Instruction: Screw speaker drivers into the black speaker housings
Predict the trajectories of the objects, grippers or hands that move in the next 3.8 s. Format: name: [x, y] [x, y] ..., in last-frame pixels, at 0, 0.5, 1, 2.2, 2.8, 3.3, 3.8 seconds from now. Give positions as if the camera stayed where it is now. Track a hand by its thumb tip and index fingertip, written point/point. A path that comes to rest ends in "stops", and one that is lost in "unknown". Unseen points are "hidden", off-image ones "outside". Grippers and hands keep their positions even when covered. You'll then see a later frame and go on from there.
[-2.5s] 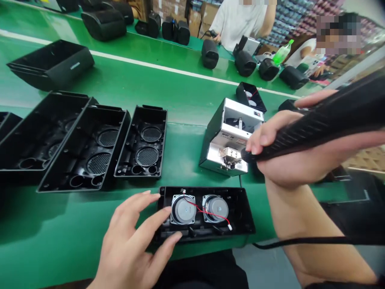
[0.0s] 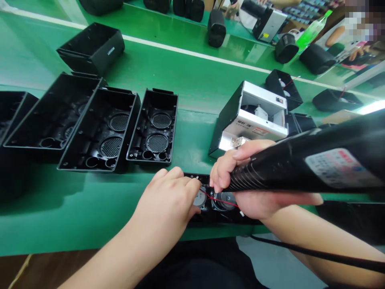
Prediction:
black electric screwdriver: [304, 163] hidden outside [343, 258] [292, 244] hidden hidden
black speaker housing with two drivers: [212, 200] [213, 199] [214, 198] [210, 199] [209, 201] [209, 205] [221, 204]
left hand: [193, 207]/[194, 198] [187, 204]/[195, 191] [189, 202]/[197, 184] [191, 204]/[195, 192] [193, 207]/[194, 195] [191, 208]/[195, 197] [196, 208]/[207, 192]

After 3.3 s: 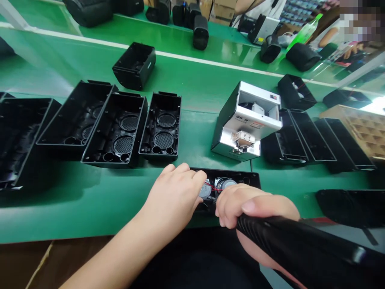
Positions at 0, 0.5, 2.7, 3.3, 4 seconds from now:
black electric screwdriver: [301, 245] outside [253, 130] [230, 138] [240, 146]
black speaker housing with two drivers: [214, 193] [224, 192] [221, 192] stops
left hand: [197, 196]/[200, 186] [201, 197]/[211, 182] [204, 218]/[188, 167] [205, 220]/[188, 166] [197, 206]/[186, 166]

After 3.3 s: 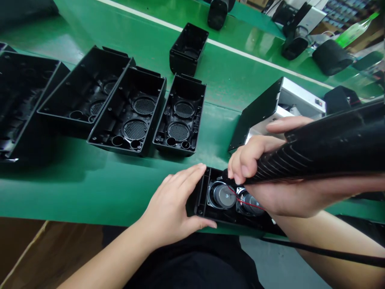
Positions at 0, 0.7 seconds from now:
black electric screwdriver: [319, 149] [310, 160]
left hand: [216, 228]/[206, 166] [209, 211]/[204, 165]

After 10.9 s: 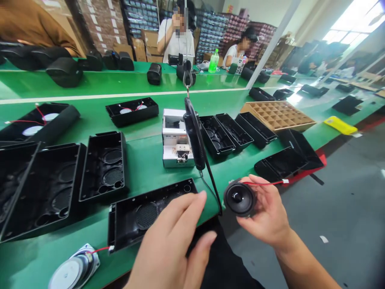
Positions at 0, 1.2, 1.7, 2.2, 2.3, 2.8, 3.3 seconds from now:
speaker driver with red wire: [240, 199] hidden [173, 207] [171, 209] [171, 209] [168, 209] [166, 210]
speaker driver with red wire: [73, 271] [73, 271] [77, 271] [76, 274] [76, 275] [74, 277] [66, 260]
left hand: [210, 225]/[213, 193] [143, 279]/[130, 241] [83, 260]/[92, 258] [80, 284]/[90, 260] [81, 284]/[88, 259] [81, 283]/[85, 255] [69, 272]/[85, 242]

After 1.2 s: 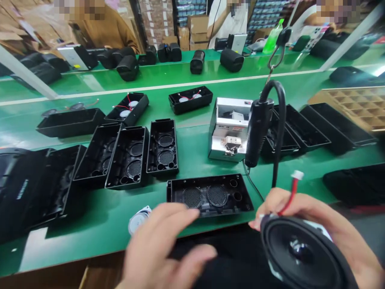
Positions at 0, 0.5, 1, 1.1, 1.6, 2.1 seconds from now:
speaker driver with red wire: hidden [221, 193] [216, 195] [216, 195] [214, 194] [213, 194]
speaker driver with red wire: [140, 222] [145, 219] [144, 220] [144, 221] [143, 222] [146, 209]
left hand: [208, 247]/[195, 212] [149, 213]/[153, 214] [146, 228]/[152, 215] [147, 229]/[151, 214] [148, 228]/[149, 210] [149, 218]/[158, 200]

